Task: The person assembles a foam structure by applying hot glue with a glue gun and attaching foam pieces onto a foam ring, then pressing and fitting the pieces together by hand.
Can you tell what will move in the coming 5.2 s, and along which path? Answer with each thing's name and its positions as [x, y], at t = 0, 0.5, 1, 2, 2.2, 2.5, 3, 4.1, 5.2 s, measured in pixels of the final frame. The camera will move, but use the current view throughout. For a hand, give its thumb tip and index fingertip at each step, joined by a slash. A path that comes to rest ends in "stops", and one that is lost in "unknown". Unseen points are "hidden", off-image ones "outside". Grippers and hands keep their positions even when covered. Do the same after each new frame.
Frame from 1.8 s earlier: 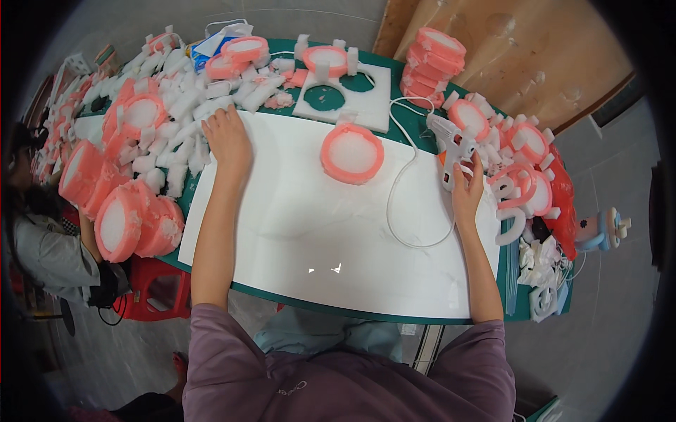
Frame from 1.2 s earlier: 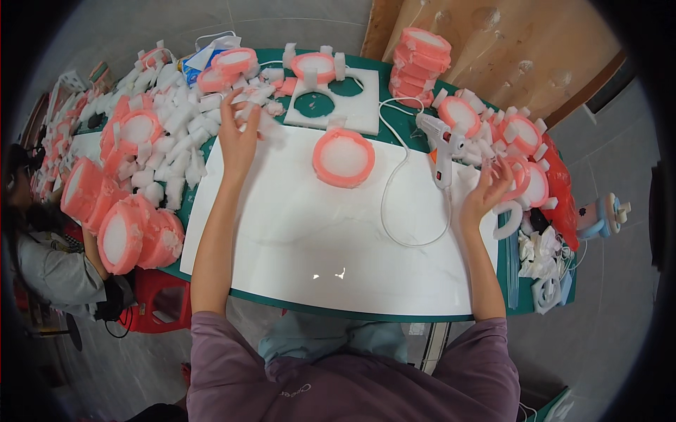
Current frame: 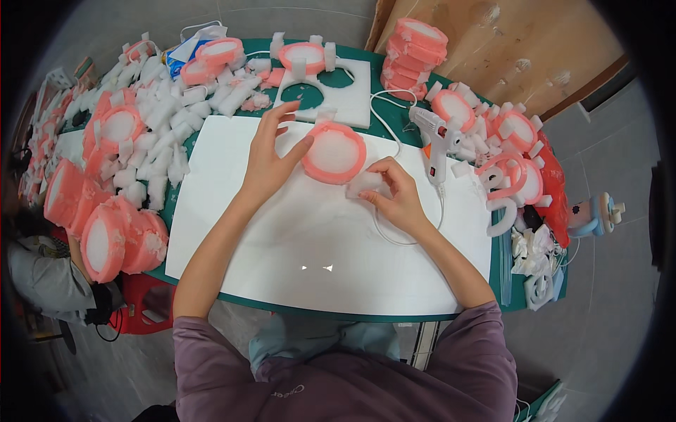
pink foam ring with white center: [335, 153] [337, 156] [337, 167] stops
small white foam block: [364, 187] [358, 189] [355, 197] [354, 196] [353, 195] [353, 199] [352, 198] [358, 198] [352, 191]
left hand: [312, 144]/[301, 107] [327, 170]/[315, 135] [324, 181]/[317, 144] [331, 205]/[318, 147] [329, 206]/[317, 143] [322, 203]/[320, 139] [321, 202]/[317, 137] [326, 204]/[320, 146] [338, 208]/[325, 172]
right hand: [359, 194]/[365, 170] [357, 199]/[362, 178] [351, 210]/[354, 187] [346, 213]/[350, 194] [343, 211]/[341, 191] [348, 213]/[339, 190] [347, 212]/[338, 185] [347, 212]/[358, 163] [346, 211]/[346, 186]

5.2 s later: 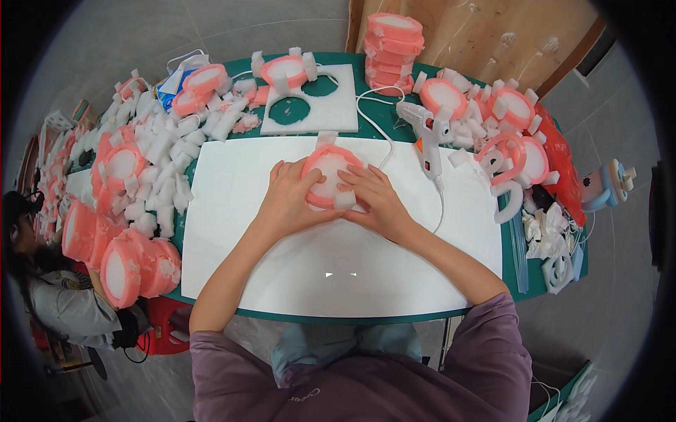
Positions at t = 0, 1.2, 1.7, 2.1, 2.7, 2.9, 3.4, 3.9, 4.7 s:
right hand: [346, 216]/[342, 192] [345, 215]/[343, 194] [345, 215]/[343, 192] [347, 216]/[343, 191] [345, 216]/[342, 177] stops

